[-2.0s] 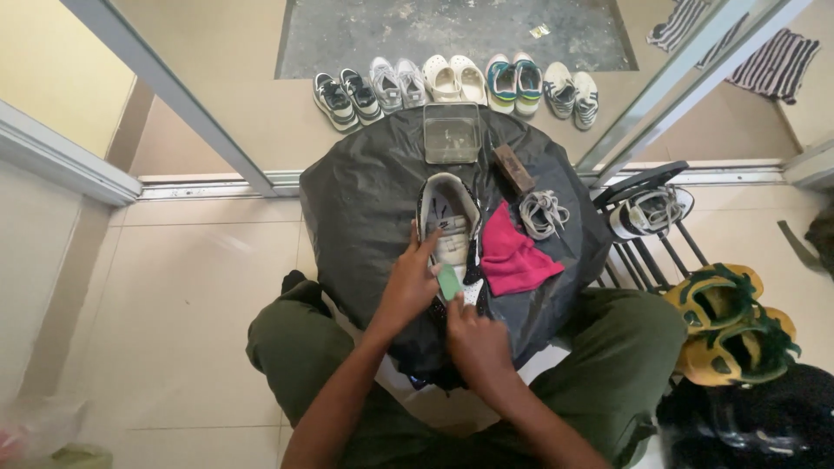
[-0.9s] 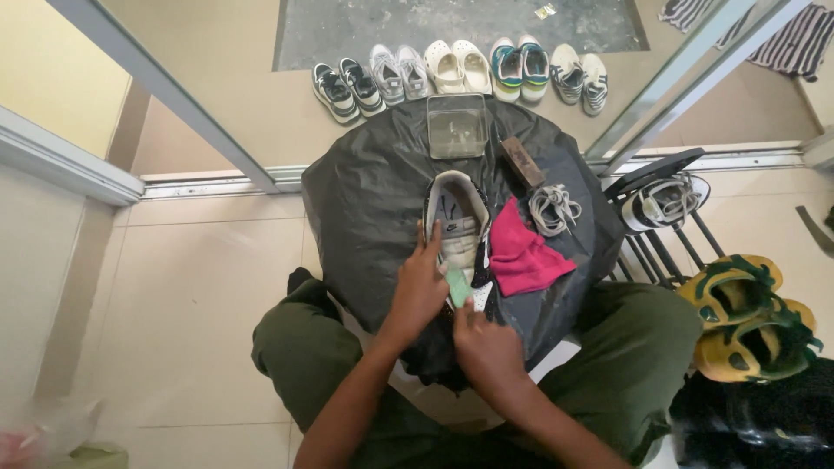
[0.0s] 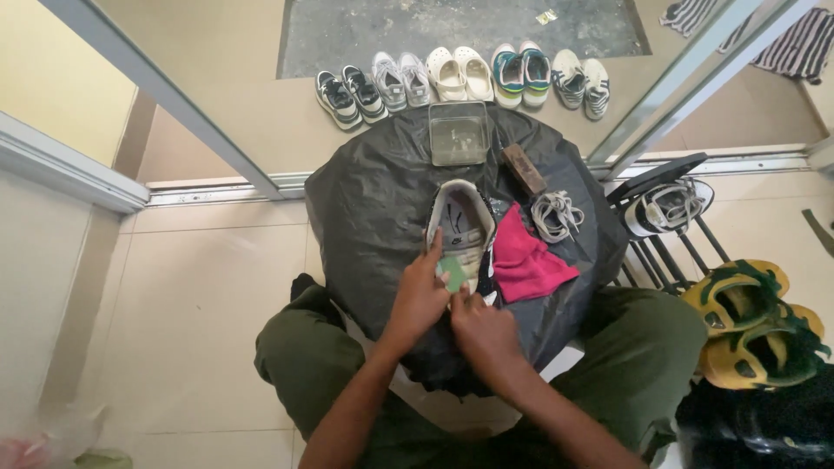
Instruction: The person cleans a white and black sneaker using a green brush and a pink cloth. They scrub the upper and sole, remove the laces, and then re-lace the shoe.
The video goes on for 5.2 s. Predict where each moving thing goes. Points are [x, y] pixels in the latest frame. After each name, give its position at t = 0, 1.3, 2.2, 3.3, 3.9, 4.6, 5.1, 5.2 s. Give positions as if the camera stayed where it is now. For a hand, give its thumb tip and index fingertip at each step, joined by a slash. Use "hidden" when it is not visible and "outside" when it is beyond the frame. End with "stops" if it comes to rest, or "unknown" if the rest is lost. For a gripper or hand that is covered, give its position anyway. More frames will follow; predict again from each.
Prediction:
green brush: [453, 279] [498, 318] [499, 320] [495, 300] [493, 314] [489, 314] [490, 322] [498, 304]
left hand: [444, 281]/[442, 230] [505, 279]/[502, 272] [500, 279]/[499, 276] [499, 283]/[499, 277] [498, 284]/[498, 282] [500, 282]/[499, 278] [505, 288]/[501, 283] [497, 289]/[501, 283]
right hand: [468, 308]/[469, 286] [502, 357]/[508, 320] [516, 369]/[513, 326] [503, 329]/[501, 294] [502, 350]/[506, 316] [497, 352]/[501, 316] [502, 364]/[502, 326] [495, 328]/[495, 295]

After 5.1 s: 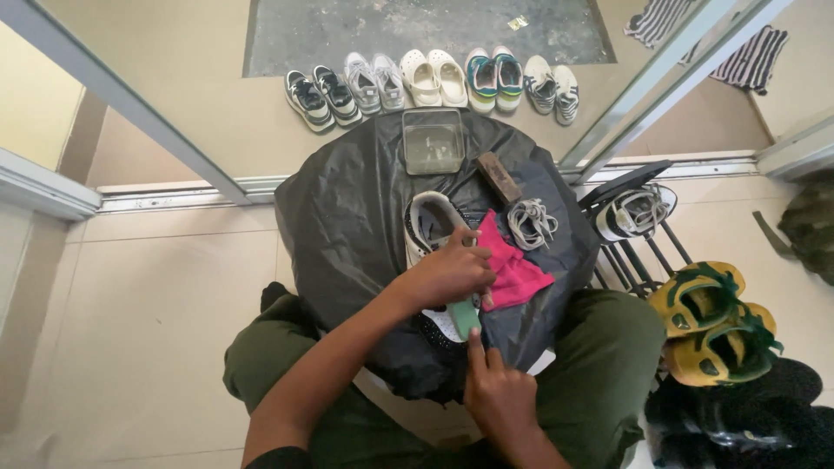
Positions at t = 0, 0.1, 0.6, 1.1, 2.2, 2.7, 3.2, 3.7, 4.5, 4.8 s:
white and black sneaker: [439, 267] [436, 268] [436, 267] [436, 268] [443, 271] [439, 261] [438, 263] [436, 265] [432, 214] [441, 238]
green brush: [468, 324] [475, 306] [475, 309] [471, 320] [518, 249] [480, 221] stops
grey-white shoelaces: [532, 223] [532, 223] [532, 223] [532, 223] [532, 223] [532, 223] [519, 212] [530, 213] stops
left hand: [482, 289]/[478, 284] [474, 290]/[478, 285] [469, 292]/[476, 286] [478, 289]/[475, 283] [447, 234]/[442, 229] [441, 241]/[431, 230] [443, 230]/[436, 224] [453, 230]/[468, 226] [420, 230]/[405, 229] [418, 243]/[408, 245]
right hand: [480, 365]/[480, 327] [472, 330]/[472, 297] [471, 332]/[474, 297] [486, 360]/[482, 313] [522, 261]/[523, 253] [493, 230]/[495, 230] [523, 211]/[522, 211] [451, 270]/[470, 263] [472, 241]/[481, 223] [469, 246]/[474, 237]

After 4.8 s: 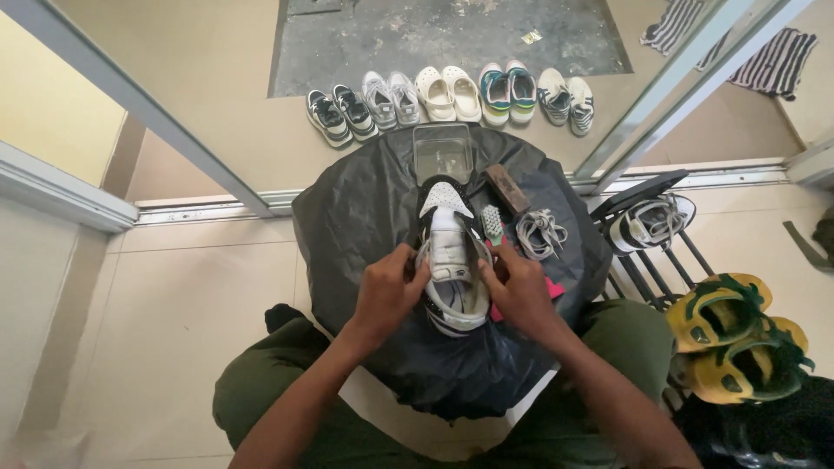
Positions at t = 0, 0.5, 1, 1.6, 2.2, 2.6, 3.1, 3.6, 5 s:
white and black sneaker: [451, 257] [442, 276] [444, 276] [440, 273] [442, 271] [442, 273] [442, 274] [450, 271] [448, 238]
grey-white shoelaces: [541, 233] [535, 226] [529, 236] [529, 200] [499, 211] [493, 212] stops
left hand: [427, 262]/[417, 264] [434, 292]/[424, 254] [444, 293]/[438, 280] [447, 302]/[475, 274] [437, 290]/[414, 252] [427, 275]/[417, 251] [413, 255]/[408, 245] [411, 238]/[405, 238] [409, 233]/[403, 192]
right hand: [479, 265]/[484, 255] [510, 246]/[518, 246] [544, 228]/[545, 224] [543, 216]/[559, 174] [463, 283]/[489, 256] [521, 229]/[534, 231] [489, 252]/[498, 208] [488, 262]/[483, 252] [477, 263]/[472, 231]

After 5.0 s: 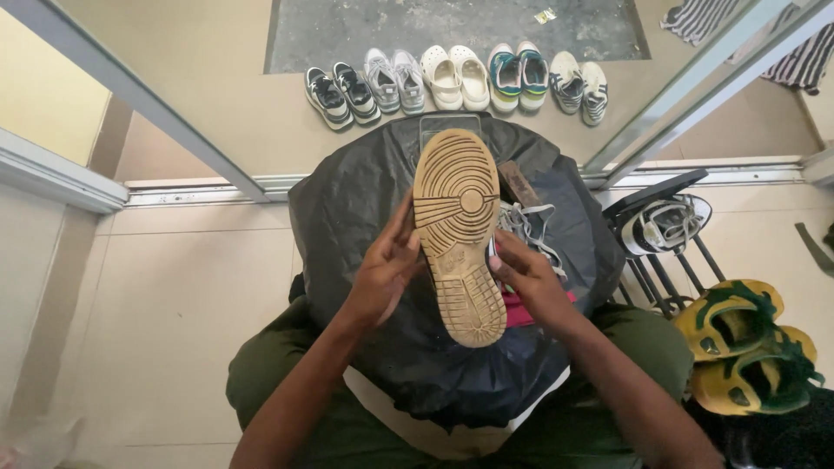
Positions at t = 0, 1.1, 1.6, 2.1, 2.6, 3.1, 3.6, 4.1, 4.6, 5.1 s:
white and black sneaker: [459, 238] [472, 253] [453, 276] [423, 281] [430, 278] [437, 291] [437, 295] [435, 289] [432, 292] [437, 296]
grey-white shoelaces: [529, 232] [529, 232] [529, 232] [529, 232] [529, 232] [529, 232] [524, 226] [507, 221] [506, 227] [517, 233]
left hand: [418, 234]/[412, 188] [431, 237]/[428, 200] [464, 277]/[469, 255] [440, 291]/[424, 254] [405, 276]/[414, 249] [410, 292]/[418, 273] [414, 285]/[420, 270] [444, 287]/[457, 260] [435, 278]/[445, 265] [435, 276]/[433, 263]
right hand: [488, 266]/[483, 230] [508, 271]/[498, 246] [466, 299]/[465, 264] [475, 276]/[479, 252] [454, 295]/[454, 272] [488, 270]/[480, 262] [492, 252]/[459, 238] [480, 246]/[466, 243] [485, 240]/[485, 237] [456, 247]/[450, 244]

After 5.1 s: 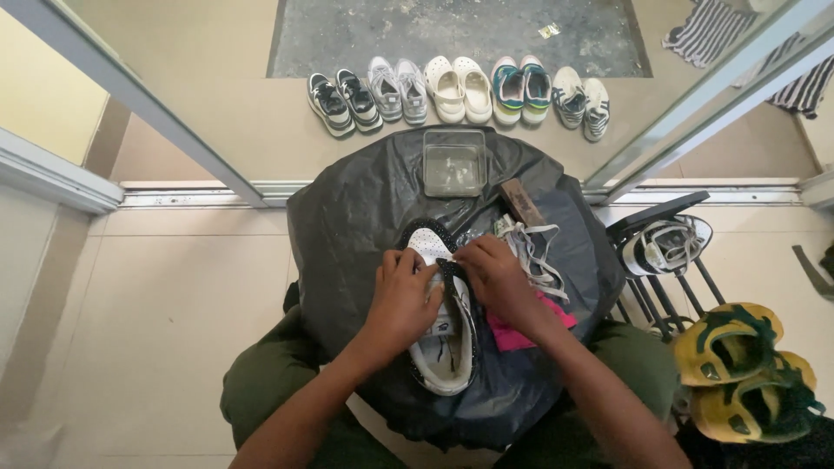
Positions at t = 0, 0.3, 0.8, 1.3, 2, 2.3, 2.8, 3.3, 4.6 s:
white and black sneaker: [439, 307] [440, 307] [436, 307] [435, 306] [436, 307] [440, 309] [450, 310] [453, 315] [457, 322]
left hand: [438, 288]/[436, 274] [440, 286]/[435, 271] [436, 283]/[438, 270] [430, 271]/[435, 265] [435, 267]/[431, 267] [440, 271]/[433, 271] [432, 271]/[429, 269] [441, 272]/[442, 262] [408, 225]/[398, 214]
right hand: [460, 259]/[454, 256] [455, 255]/[450, 259] [451, 257]/[445, 263] [453, 266]/[442, 261] [447, 307]/[442, 270] [460, 303]/[445, 276] [482, 291]/[480, 275] [476, 301]/[471, 282] [474, 277]/[474, 263]

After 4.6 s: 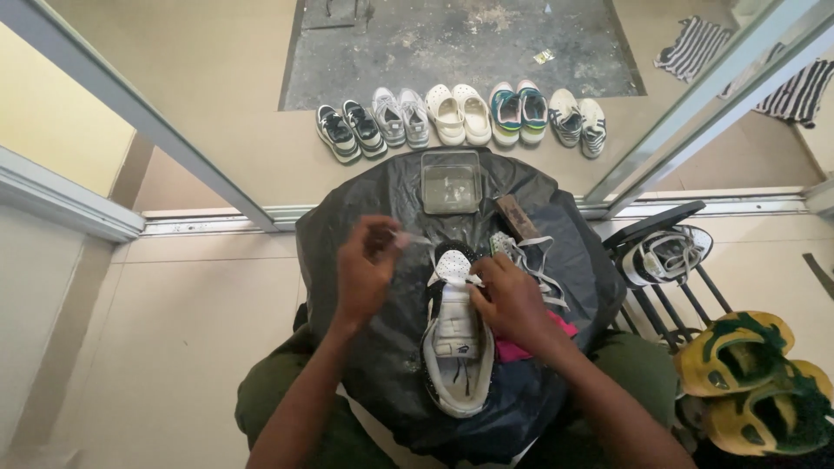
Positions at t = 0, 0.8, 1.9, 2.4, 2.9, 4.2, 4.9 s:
grey-white shoelaces: [524, 266] [507, 252] [526, 266] stops
left hand: [407, 238]/[397, 228] [459, 272]/[452, 252] [429, 279]/[430, 278] [434, 282]/[433, 279] [435, 276]/[432, 276] [438, 275]/[437, 281] [428, 282]/[438, 269]
right hand: [472, 287]/[472, 273] [476, 277]/[475, 268] [456, 280]/[453, 274] [446, 284]/[448, 281] [447, 287]/[447, 283] [442, 304]/[439, 303] [443, 299]/[445, 304]

